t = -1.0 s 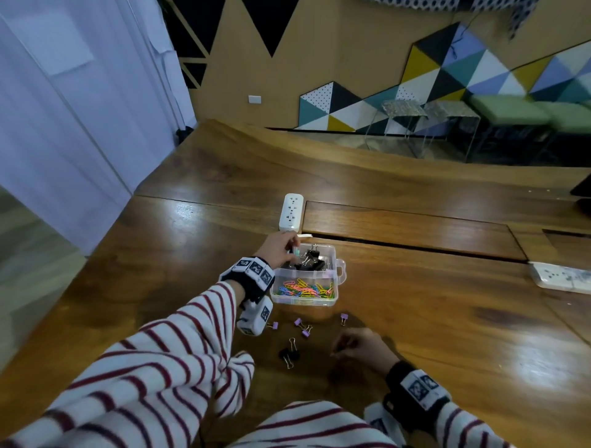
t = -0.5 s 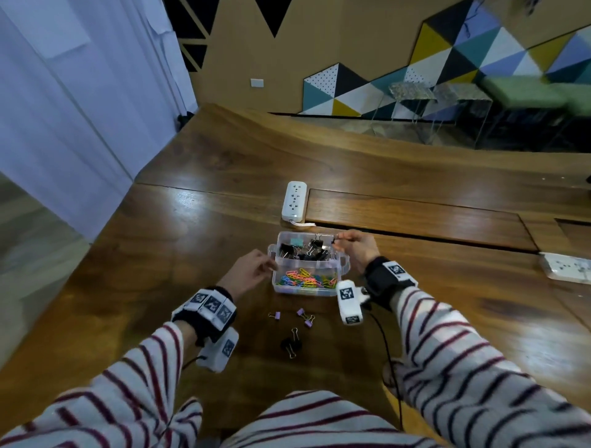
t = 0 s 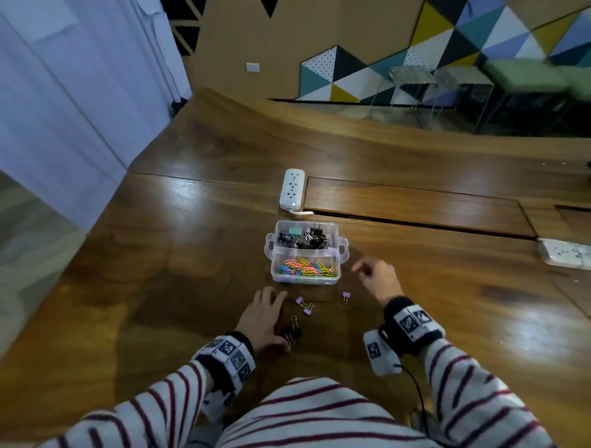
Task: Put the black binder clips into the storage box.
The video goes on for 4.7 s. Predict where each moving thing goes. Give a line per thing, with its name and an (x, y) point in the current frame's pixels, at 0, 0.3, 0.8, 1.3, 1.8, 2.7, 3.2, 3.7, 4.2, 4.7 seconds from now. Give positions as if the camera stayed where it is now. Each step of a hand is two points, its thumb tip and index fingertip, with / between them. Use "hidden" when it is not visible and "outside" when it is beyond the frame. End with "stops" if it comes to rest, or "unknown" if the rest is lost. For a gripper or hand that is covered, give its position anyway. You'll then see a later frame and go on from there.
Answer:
clear plastic storage box: (306, 252) (306, 252) (306, 252) (306, 252) (306, 252) (306, 252) (304, 256) (293, 294) (294, 324) (294, 324)
black binder clip: (287, 335) (287, 335) (287, 335) (280, 330) (266, 319) hidden hidden hidden hidden hidden
black binder clip: (296, 331) (296, 331) (296, 331) (296, 331) (296, 331) (306, 336) (311, 338) (356, 347) (310, 292) hidden
left hand: (290, 348)/(286, 291) (287, 331)/(285, 307) (282, 325)/(286, 307) (277, 323)/(283, 306) (265, 319)/(267, 308) (290, 238)/(295, 225) (274, 257)/(269, 240) (262, 296)/(258, 272) (259, 325)/(259, 299) (258, 327)/(259, 297)
right hand: (360, 273)/(352, 269) (329, 306)/(342, 292) (309, 315)/(310, 299) (321, 314)/(317, 310) (320, 239)/(315, 229) (302, 332)/(292, 319) (314, 341)/(307, 329) (352, 354)/(350, 339) (308, 298)/(309, 293) (305, 322)/(304, 322)

